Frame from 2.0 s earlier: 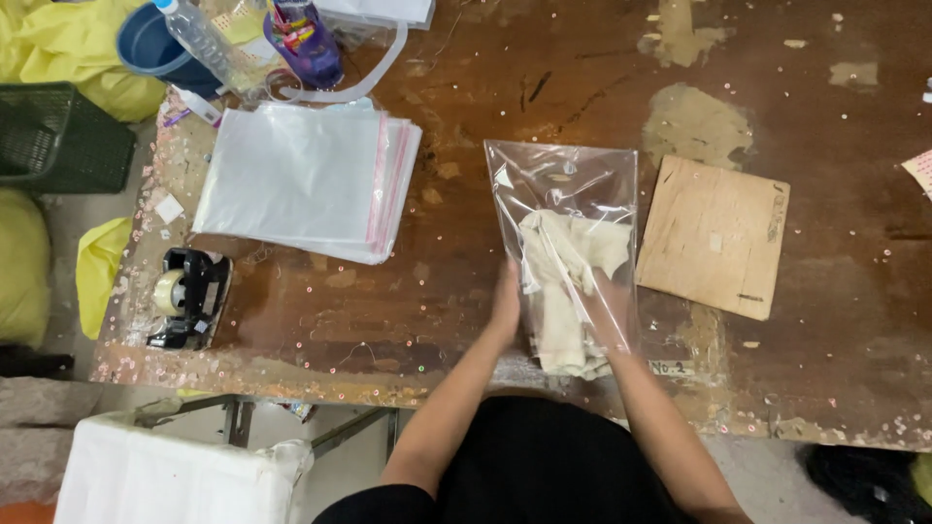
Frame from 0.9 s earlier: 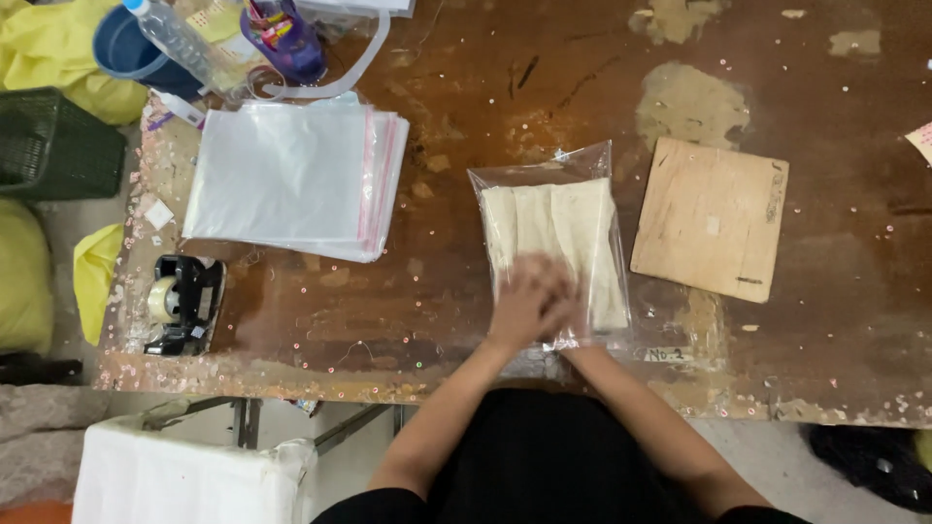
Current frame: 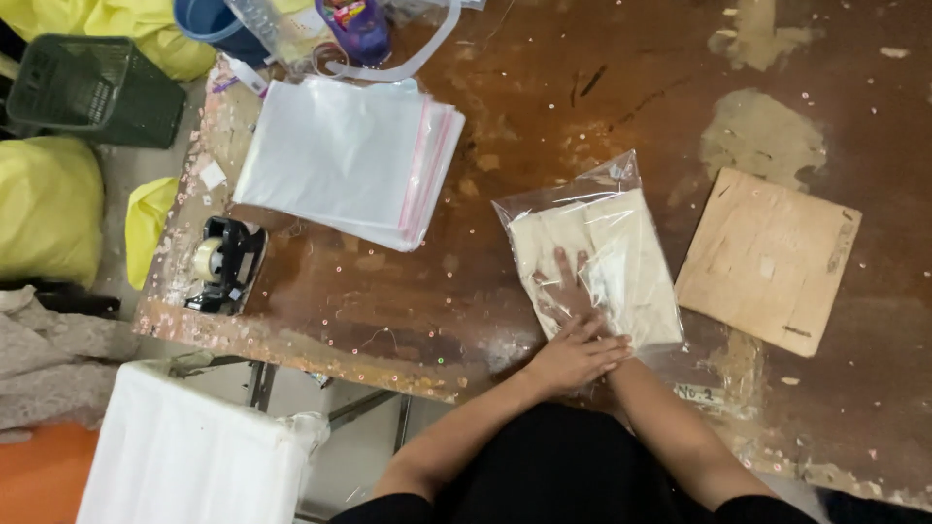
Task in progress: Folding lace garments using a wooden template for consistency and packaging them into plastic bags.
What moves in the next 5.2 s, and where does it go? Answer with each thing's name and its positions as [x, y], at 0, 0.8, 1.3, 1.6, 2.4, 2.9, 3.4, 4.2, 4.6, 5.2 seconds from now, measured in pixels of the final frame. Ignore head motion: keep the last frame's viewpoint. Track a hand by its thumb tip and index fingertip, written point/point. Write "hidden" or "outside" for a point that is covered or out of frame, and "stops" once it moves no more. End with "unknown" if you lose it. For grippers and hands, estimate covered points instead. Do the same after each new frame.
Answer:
clear plastic bag: [590, 265] [591, 278] [584, 269] [590, 268] [587, 259] [590, 241] [599, 260] [591, 260] [586, 260] [572, 267]
folded cream lace garment: [594, 274] [591, 279] [584, 269] [590, 264] [585, 247] [589, 229] [598, 251] [589, 248] [584, 248] [574, 254]
left hand: [616, 368]/[628, 355] [555, 310]/[547, 309] [632, 342]/[637, 312] [624, 330]/[637, 315] [586, 303]/[594, 290] [589, 313]/[601, 292] [532, 334]/[555, 292] [535, 339]/[538, 318] [533, 326]/[534, 328] [487, 312]/[495, 305]
right hand: [542, 304]/[534, 277] [611, 335]/[649, 305] [599, 337]/[589, 340] [604, 332]/[583, 322] [578, 307]/[583, 277] [569, 281]/[566, 249] [585, 325]/[614, 288] [540, 348]/[540, 339] [530, 351]/[537, 344] [882, 465]/[882, 464]

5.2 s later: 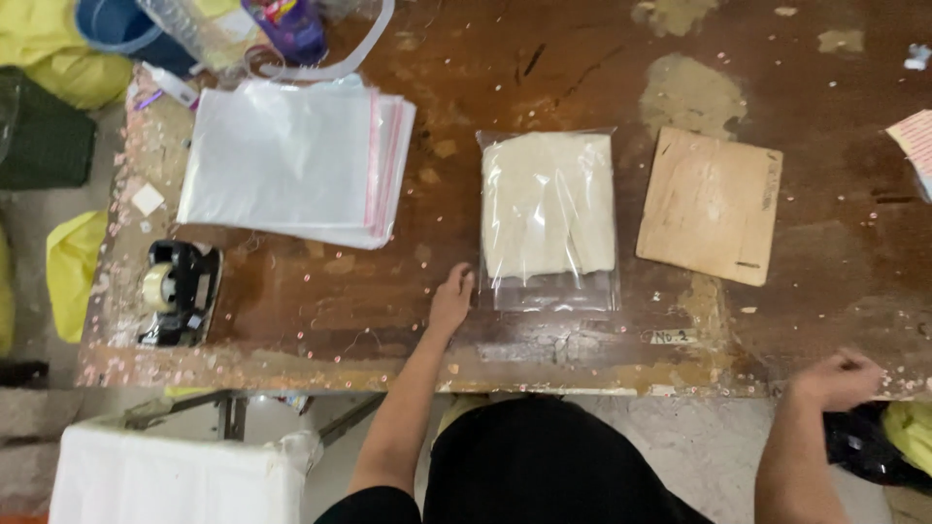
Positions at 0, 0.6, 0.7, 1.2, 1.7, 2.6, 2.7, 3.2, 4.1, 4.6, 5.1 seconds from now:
clear plastic bag: [548, 218] [553, 210] [551, 219] [556, 217] [579, 221] [590, 187] [587, 187] [582, 212] [575, 151] outside hidden
folded cream lace garment: [548, 205] [553, 205] [551, 221] [556, 218] [579, 221] [590, 188] [587, 187] [582, 213] [575, 151] outside hidden
left hand: [471, 275]/[477, 269] [478, 295]/[485, 286] [486, 280]/[485, 277] [518, 264]/[513, 257] [610, 253]/[616, 238] [586, 195]/[583, 173] [583, 196]/[581, 174] [574, 217]/[575, 191] [584, 182]/[595, 172] [574, 222]/[577, 205] [579, 337]/[595, 313]
right hand: [838, 355]/[838, 354] [613, 287]/[615, 287] [623, 277]/[623, 278] [570, 302]/[582, 266] [567, 280]/[553, 288] [584, 200]/[595, 176] [583, 201]/[592, 177] [577, 210]/[586, 188] [534, 249]/[524, 229] [588, 183]/[585, 159] [610, 366]/[626, 334]

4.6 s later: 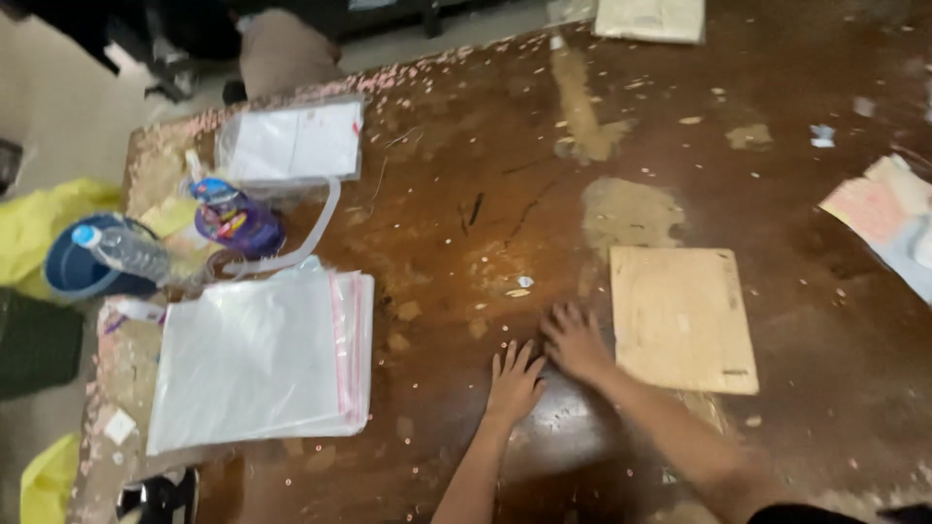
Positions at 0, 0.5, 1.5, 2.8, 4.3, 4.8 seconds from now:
cream lace garment with sleeves: hidden hidden outside outside [557, 483] [471, 260]
left hand: [545, 381]/[544, 360] [583, 501]/[592, 469] outside outside [161, 294]/[141, 267] [86, 267]/[91, 234]
right hand: [548, 340]/[540, 314] outside/[631, 488] outside unknown

